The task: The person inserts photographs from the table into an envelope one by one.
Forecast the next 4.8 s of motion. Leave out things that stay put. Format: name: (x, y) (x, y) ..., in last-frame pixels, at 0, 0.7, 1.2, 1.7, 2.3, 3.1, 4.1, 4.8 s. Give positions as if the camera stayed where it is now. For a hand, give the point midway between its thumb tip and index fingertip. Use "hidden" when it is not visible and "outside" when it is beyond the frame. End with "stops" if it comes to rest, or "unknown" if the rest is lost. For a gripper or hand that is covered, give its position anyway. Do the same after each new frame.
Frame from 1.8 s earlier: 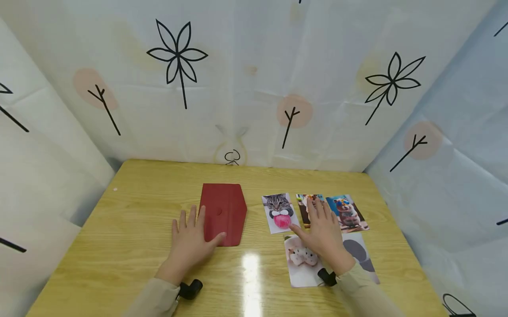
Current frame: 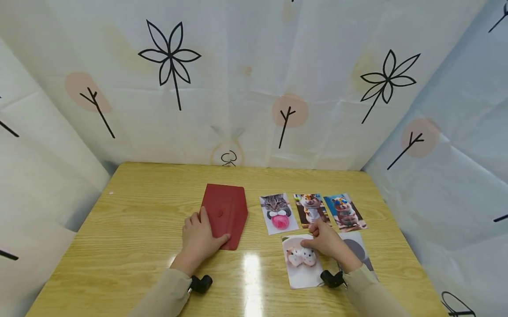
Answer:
red envelope: (224, 216) (222, 218) (221, 220) (224, 215) (228, 215) (233, 214) (236, 212) (239, 213)
white kittens photo: (302, 261) (302, 260) (300, 259) (295, 249) (283, 220) (265, 212) (252, 220) (250, 219)
left hand: (213, 222) (204, 231) (201, 231) (202, 225) (207, 225) (214, 224) (218, 224) (219, 225)
right hand: (306, 239) (307, 240) (306, 235) (305, 224) (305, 206) (287, 203) (269, 208) (266, 204)

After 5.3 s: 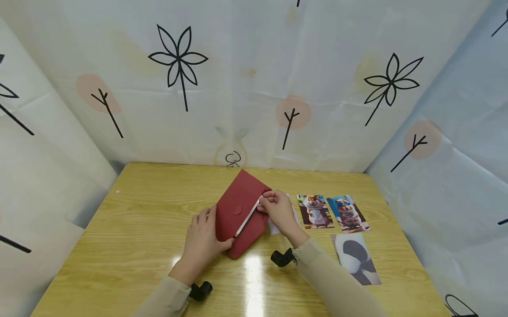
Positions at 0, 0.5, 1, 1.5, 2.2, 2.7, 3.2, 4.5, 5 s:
gray and white plush photo: (356, 259) (356, 259) (356, 259) (356, 259) (356, 259) (350, 261) (350, 259) (323, 251) (313, 236)
right hand: (260, 198) (260, 199) (296, 211) (329, 223) (354, 237) (357, 241) (355, 241) (337, 227) (336, 215)

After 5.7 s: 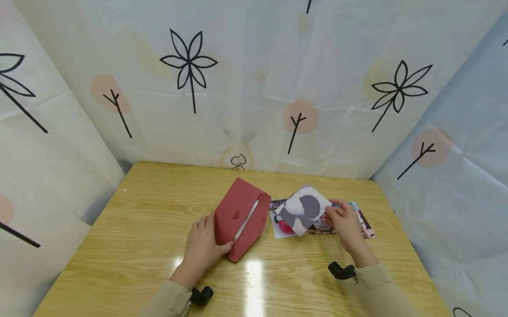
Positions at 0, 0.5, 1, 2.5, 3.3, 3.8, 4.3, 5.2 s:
gray and white plush photo: (302, 210) (289, 208) (276, 213) (256, 224) (253, 223) (247, 222) stops
right hand: (328, 204) (314, 202) (298, 207) (268, 210) (263, 206) (278, 202) (288, 206) (288, 213)

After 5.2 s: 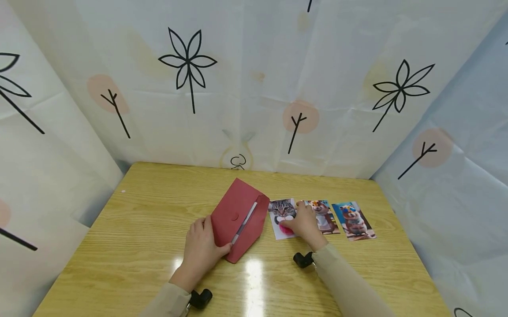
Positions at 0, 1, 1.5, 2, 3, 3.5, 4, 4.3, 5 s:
tabby cat with pink ball photo: (285, 218) (285, 217) (285, 221) (286, 228) (290, 211) (275, 216) (270, 218) (268, 217) (263, 222)
right hand: (289, 214) (288, 213) (286, 213) (292, 214) (300, 204) (286, 209) (281, 216) (281, 214) (276, 216)

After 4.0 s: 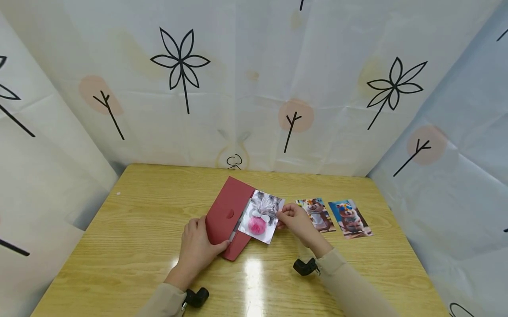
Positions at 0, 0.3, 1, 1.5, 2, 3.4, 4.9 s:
tabby cat with pink ball photo: (261, 217) (261, 216) (256, 220) (248, 221) (245, 220) (239, 216) (239, 219)
right hand: (277, 215) (277, 213) (273, 215) (263, 213) (255, 210) (240, 219) (300, 203)

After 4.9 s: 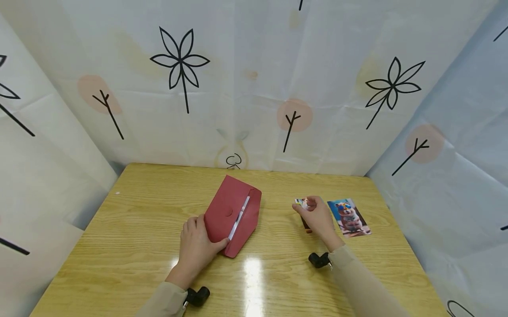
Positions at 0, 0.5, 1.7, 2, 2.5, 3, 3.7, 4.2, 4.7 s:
orange and white cartoon animal photo: (308, 210) (308, 210) (309, 218) (308, 217) (308, 216) (306, 217) (304, 220) (299, 224) (294, 213)
right hand: (300, 202) (313, 201) (314, 214) (314, 214) (314, 214) (313, 213) (313, 214) (309, 214) (305, 204)

